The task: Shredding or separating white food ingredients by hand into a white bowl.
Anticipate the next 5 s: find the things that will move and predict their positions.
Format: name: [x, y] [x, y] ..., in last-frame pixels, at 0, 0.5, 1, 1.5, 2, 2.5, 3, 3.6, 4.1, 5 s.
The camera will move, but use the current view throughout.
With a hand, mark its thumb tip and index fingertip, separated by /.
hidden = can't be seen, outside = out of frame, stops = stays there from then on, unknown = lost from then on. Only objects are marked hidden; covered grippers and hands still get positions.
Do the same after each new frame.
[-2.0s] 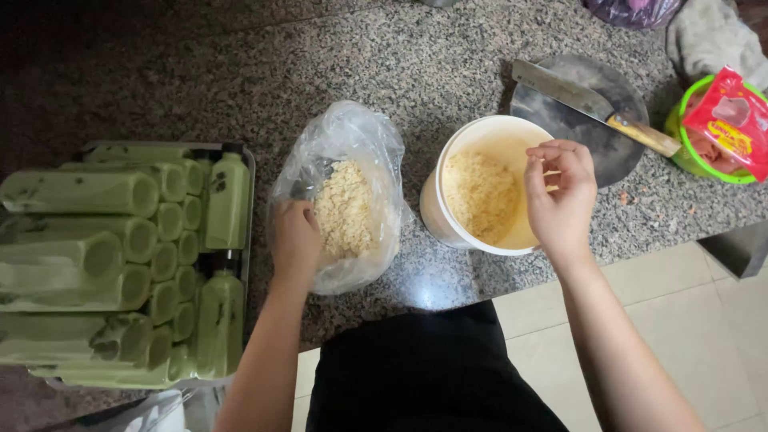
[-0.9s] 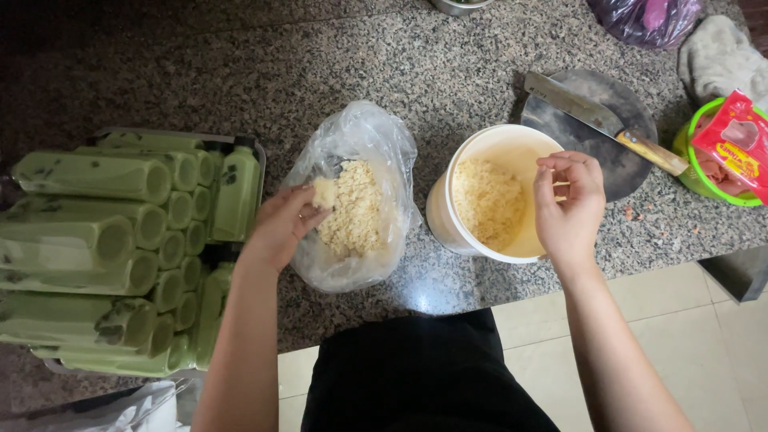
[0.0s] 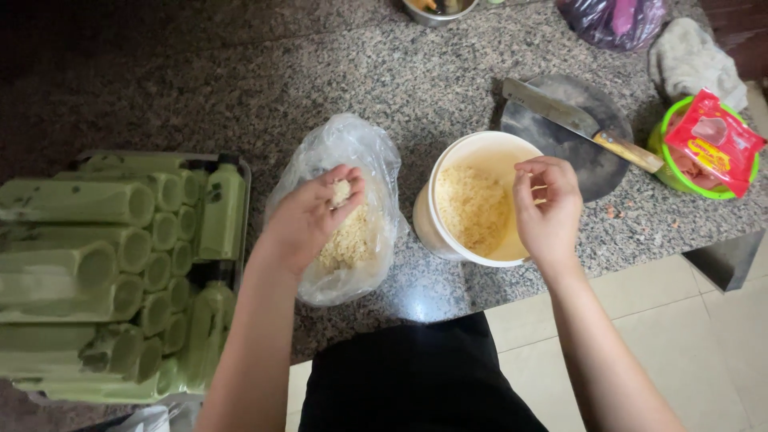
clump of white shredded food: [340, 192] [478, 165] [483, 175] [489, 162] [494, 161] [487, 163] [475, 158] [474, 160] stops
left hand: [328, 190]/[342, 170] [480, 151]/[492, 132] [484, 160]/[490, 137] [499, 164]/[493, 143] [490, 159]/[487, 140] [496, 165]/[491, 140] [498, 161]/[493, 139] [500, 163]/[497, 141] [499, 167]/[490, 142] [496, 169]/[486, 145]
right hand: [523, 174]/[517, 170] [529, 169]/[532, 157] [508, 169]/[508, 163] [512, 168]/[515, 167] [533, 164]/[533, 163] [508, 171]/[510, 170] [521, 165]/[522, 163] [506, 169]/[510, 165] stops

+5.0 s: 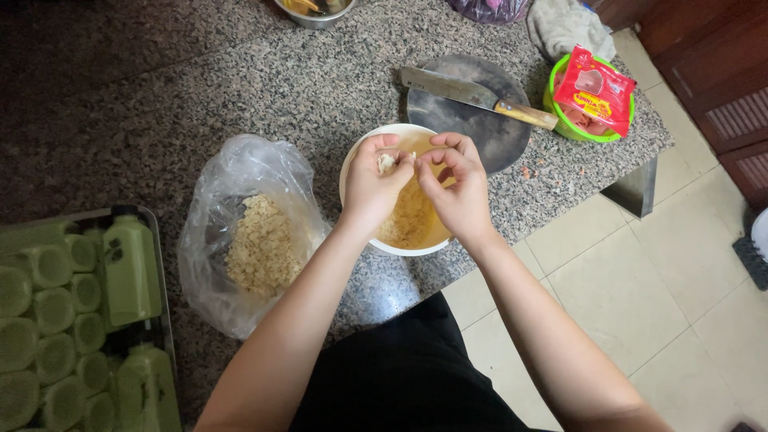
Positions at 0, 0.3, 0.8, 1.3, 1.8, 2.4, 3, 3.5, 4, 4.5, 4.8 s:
left hand: [412, 162]/[397, 141] [411, 161]/[392, 144] [406, 158]/[386, 143] [420, 161]/[409, 144] [413, 163]/[398, 143] [404, 160]/[381, 144] [403, 161]/[388, 136] [405, 162]/[390, 131] [405, 163]/[392, 131] [409, 160]/[403, 136] [416, 163]/[408, 139]
right hand: [418, 163]/[420, 163] [423, 163]/[423, 163] [436, 155]/[436, 158] [431, 153]/[430, 158] [420, 163]/[421, 165] [444, 151]/[443, 154] [440, 156]/[443, 143] [419, 160]/[420, 160] [415, 161]/[417, 153] [424, 157]/[423, 158] [423, 156]/[422, 157]

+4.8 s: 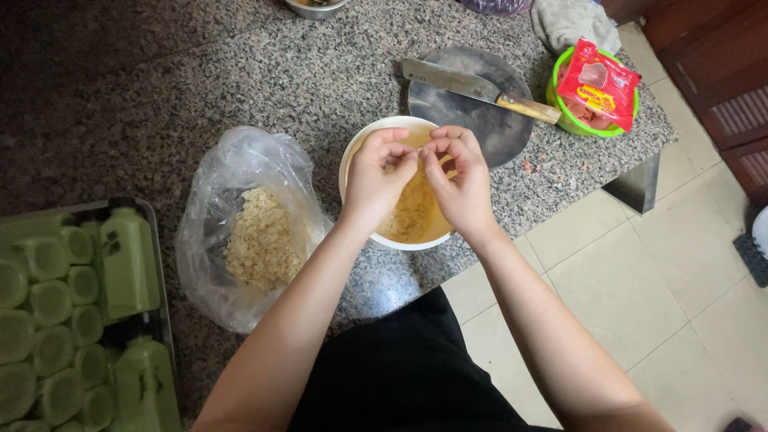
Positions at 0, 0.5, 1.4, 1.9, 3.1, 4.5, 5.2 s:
clump of white shredded food: [394, 160] [409, 150] [405, 148] [382, 167] [398, 159] stops
left hand: [417, 159]/[409, 135] [411, 155]/[399, 133] [405, 151]/[393, 129] [379, 126]/[378, 115] [400, 160]/[390, 125] [396, 164]/[387, 120] [406, 154]/[387, 125]
right hand: [424, 152]/[423, 153] [429, 152]/[428, 151] [449, 141]/[447, 142] [405, 168]/[407, 163] [430, 153]/[428, 134] [414, 156]/[416, 153] [430, 145]/[430, 144]

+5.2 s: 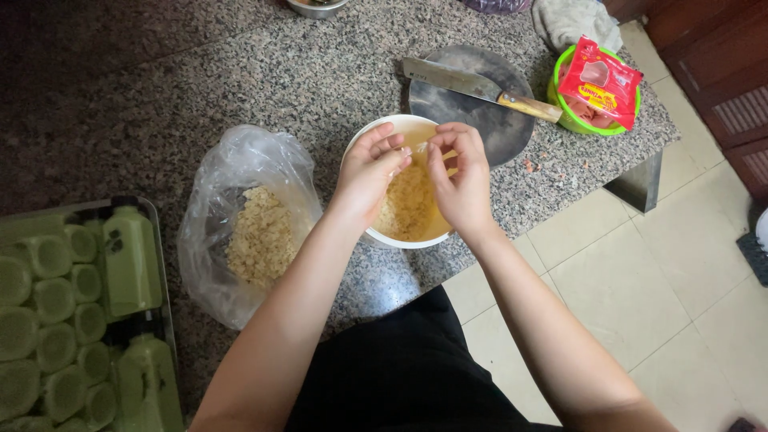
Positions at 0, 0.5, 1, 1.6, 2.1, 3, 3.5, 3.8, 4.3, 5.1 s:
left hand: [407, 153]/[388, 124] [397, 143]/[388, 124] [393, 158]/[386, 122] [394, 160]/[389, 123] [392, 161]/[388, 124] [392, 157]/[388, 121] [402, 158]/[391, 121] [407, 151]/[391, 123] [410, 152]/[406, 134] [405, 153]/[401, 132]
right hand: [431, 144]/[431, 143] [410, 156]/[407, 150] [406, 165]/[407, 154] [434, 143]/[433, 140] [455, 140]/[450, 126] [426, 152]/[432, 143] [414, 161]/[416, 157] [421, 155]/[422, 155] [426, 148]/[427, 148] [437, 144]/[440, 144]

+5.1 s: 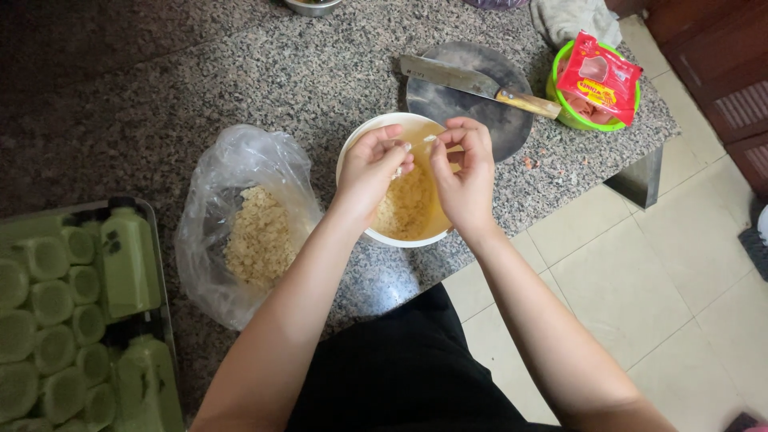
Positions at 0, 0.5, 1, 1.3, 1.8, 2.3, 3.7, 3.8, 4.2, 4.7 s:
left hand: [404, 150]/[400, 130] [397, 137]/[399, 127] [390, 152]/[388, 120] [400, 147]/[387, 119] [393, 152]/[388, 117] [391, 147]/[389, 117] [412, 154]/[411, 135] stops
right hand: [437, 142]/[440, 141] [432, 145]/[430, 139] [404, 169]/[409, 157] [412, 159]/[415, 154] [420, 156]/[425, 140] [400, 172]/[403, 163] [423, 145]/[424, 144] [425, 148]/[426, 146] [418, 152]/[417, 149] [416, 151]/[416, 150]

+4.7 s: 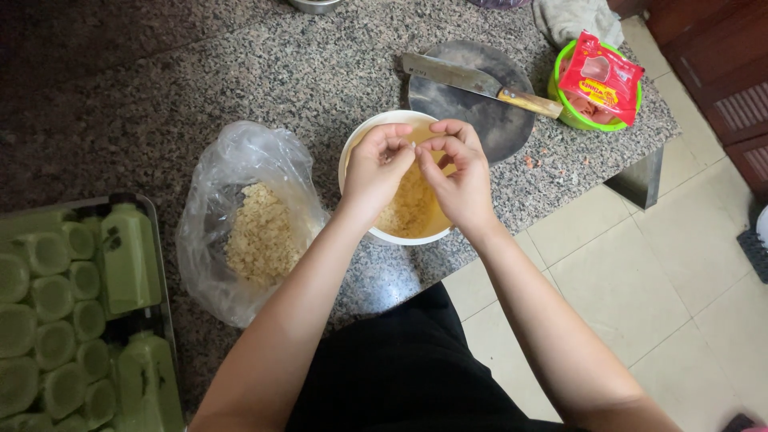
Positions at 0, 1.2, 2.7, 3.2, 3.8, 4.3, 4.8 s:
small piece of white food: hidden hidden hidden hidden [264, 206] [413, 146] [417, 149]
left hand: [413, 151]/[412, 131] [409, 149]/[395, 121] [279, 205]/[269, 188] [255, 261]/[251, 258] [267, 210]/[268, 207] [405, 150]/[405, 133] [403, 157]/[408, 143]

